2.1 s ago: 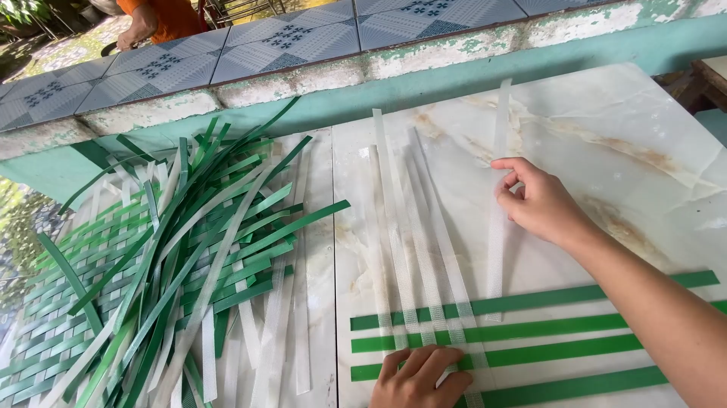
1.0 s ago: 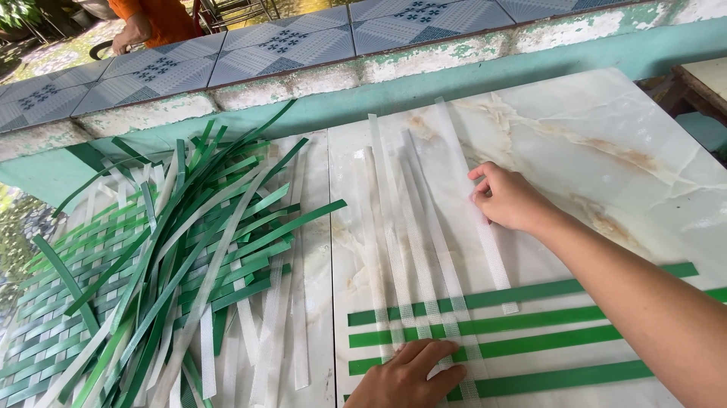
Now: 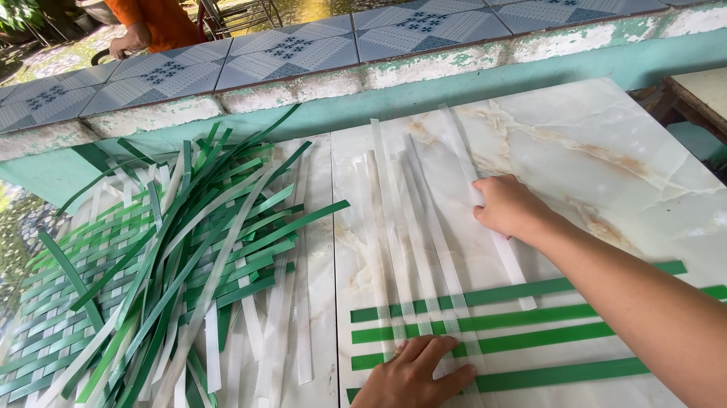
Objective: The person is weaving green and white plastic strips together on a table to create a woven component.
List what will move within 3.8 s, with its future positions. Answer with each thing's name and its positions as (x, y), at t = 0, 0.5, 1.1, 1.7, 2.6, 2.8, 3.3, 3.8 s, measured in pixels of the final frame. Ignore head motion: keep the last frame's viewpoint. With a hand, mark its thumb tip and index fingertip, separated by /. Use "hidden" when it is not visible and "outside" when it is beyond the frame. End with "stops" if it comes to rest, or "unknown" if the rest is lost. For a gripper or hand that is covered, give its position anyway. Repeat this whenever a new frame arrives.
translucent white plastic strip: (485, 207) (497, 208) (516, 207) (523, 202) (539, 177) (538, 173) (528, 175) (524, 176)
left hand: (454, 393)/(472, 367) (454, 392)/(470, 368) outside/(472, 369) (452, 407)/(472, 371) outside/(469, 371) outside/(470, 371) (448, 405)/(470, 371) (445, 405)/(471, 371)
right hand: (482, 206)/(477, 182) (489, 209)/(498, 213) (511, 213)/(522, 176) (526, 220)/(528, 197) (539, 215)/(530, 219) (537, 212)/(527, 213) (530, 217)/(524, 220) (527, 219)/(523, 223)

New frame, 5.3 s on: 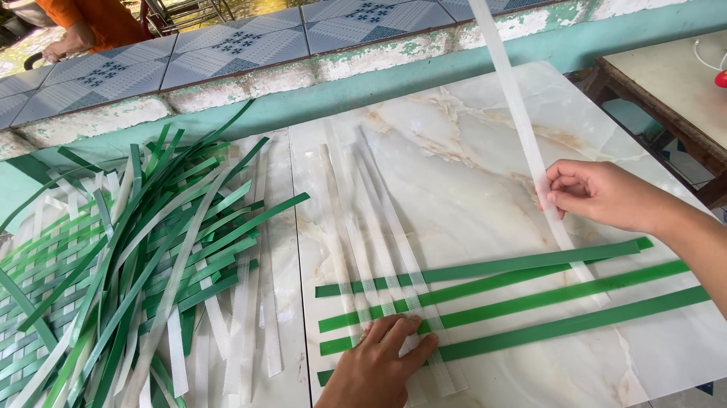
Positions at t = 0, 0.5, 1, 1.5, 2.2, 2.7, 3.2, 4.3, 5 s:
translucent white plastic strip: (536, 164) (507, 204) (488, 215) (482, 210) (485, 215) (485, 215) (472, 211) (477, 218) (482, 248)
right hand: (552, 198)/(543, 204) (518, 207)/(511, 200) (483, 214)/(492, 189) (544, 331)/(545, 333) (525, 327)/(540, 321) (535, 313)/(547, 326) (538, 307)/(553, 324) (543, 324)/(553, 336) (565, 390)/(533, 377)

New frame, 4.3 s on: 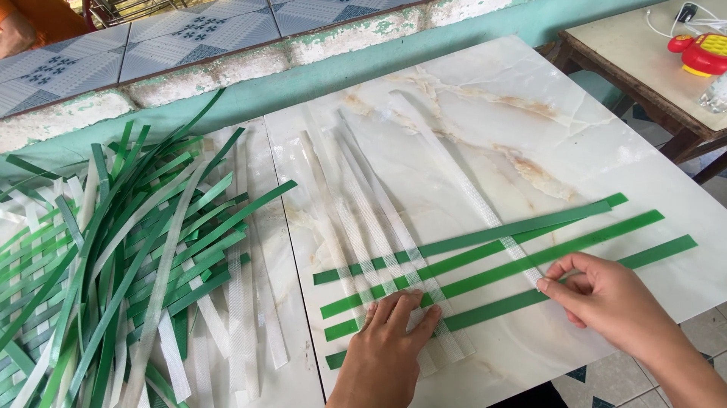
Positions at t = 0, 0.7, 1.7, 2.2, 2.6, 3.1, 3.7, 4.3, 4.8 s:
translucent white plastic strip: (468, 190) (474, 220) (475, 218) (475, 218) (478, 223) (426, 233) (410, 240) stops
left hand: (400, 349)/(435, 311) (399, 349)/(437, 311) (411, 347)/(439, 315) (413, 345)/(437, 313) (430, 340)/(440, 308) (430, 337)/(438, 309) (423, 333)/(432, 311) (457, 338)/(461, 337) (461, 340)/(464, 347)
right hand: (540, 284)/(550, 294) (563, 343)/(534, 335) (444, 254)/(435, 253) (445, 255)/(436, 254) (500, 279)/(476, 191) (442, 264)/(409, 207) (437, 269)/(412, 202) (462, 328)/(428, 266) (459, 323)/(428, 260)

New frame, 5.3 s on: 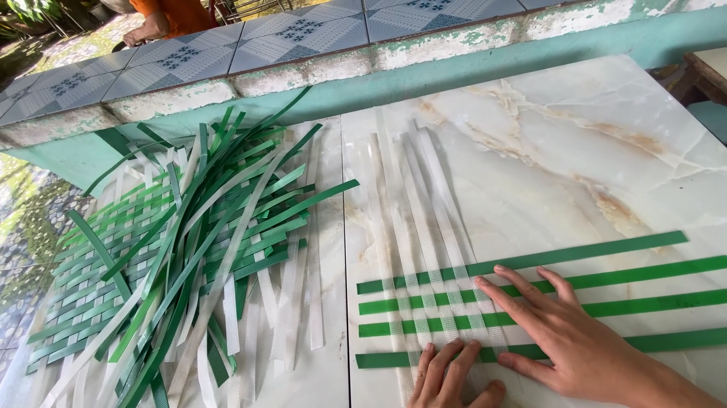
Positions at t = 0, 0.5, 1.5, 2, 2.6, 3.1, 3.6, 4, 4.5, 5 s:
left hand: (497, 378)/(499, 386) (507, 391)/(498, 380) (497, 391)/(486, 403) outside/(479, 366) outside/(469, 388) (477, 393)/(471, 386) (480, 399)/(469, 400) (483, 404)/(470, 406) outside/(472, 407) outside
right hand: (494, 355)/(473, 283) (499, 362)/(479, 289) (497, 365)/(479, 288) (499, 364)/(479, 288) (495, 370)/(481, 282) (480, 379)/(478, 284) stops

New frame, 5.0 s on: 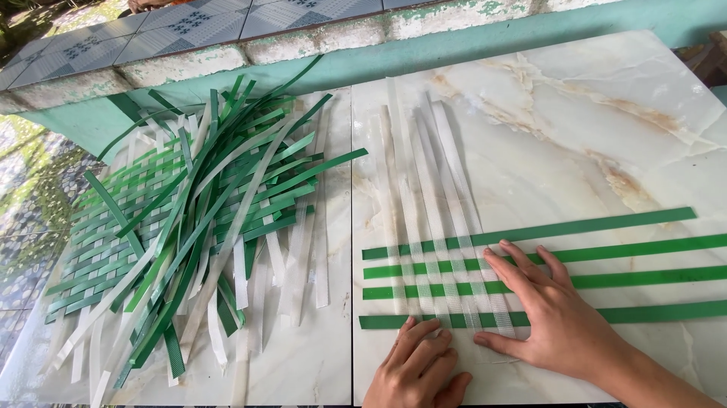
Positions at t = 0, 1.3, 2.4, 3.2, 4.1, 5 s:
left hand: (470, 371)/(451, 364) (462, 379)/(448, 351) (461, 386)/(426, 335) (462, 383)/(426, 343) (448, 378)/(423, 351) (396, 341)/(385, 226)
right hand: (475, 342)/(482, 255) (477, 345)/(484, 255) (476, 346)/(484, 255) (477, 345)/(484, 254) (477, 341)/(481, 253) (516, 337)/(476, 219)

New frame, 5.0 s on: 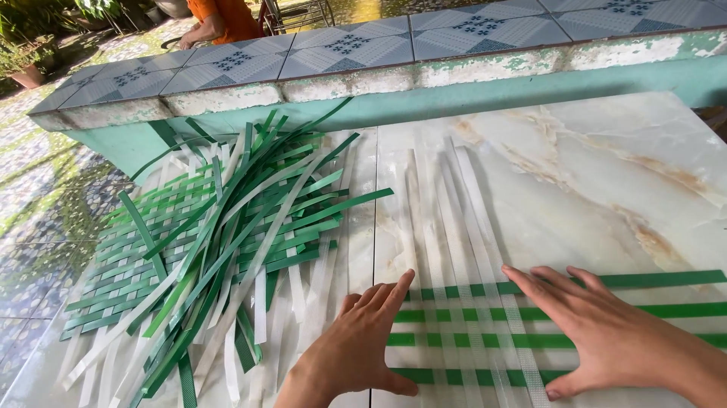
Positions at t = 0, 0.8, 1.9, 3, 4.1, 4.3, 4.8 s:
translucent white plastic strip: (496, 272) (493, 280) (496, 281) (510, 279) (513, 264) (521, 270) (518, 269)
small green and white woven strip lattice: (457, 321) (457, 322) (458, 322) (467, 315) (473, 353) stops
left hand: (420, 397)/(411, 271) (417, 387)/(417, 278) (420, 384)/(416, 283) (412, 375)/(411, 272) outside/(396, 305) outside/(395, 302) outside/(412, 309)
right hand: (543, 402)/(502, 270) (545, 382)/(499, 279) (540, 381)/(501, 279) (571, 372)/(535, 283) outside/(563, 309) (601, 407)/(572, 306) outside/(564, 310)

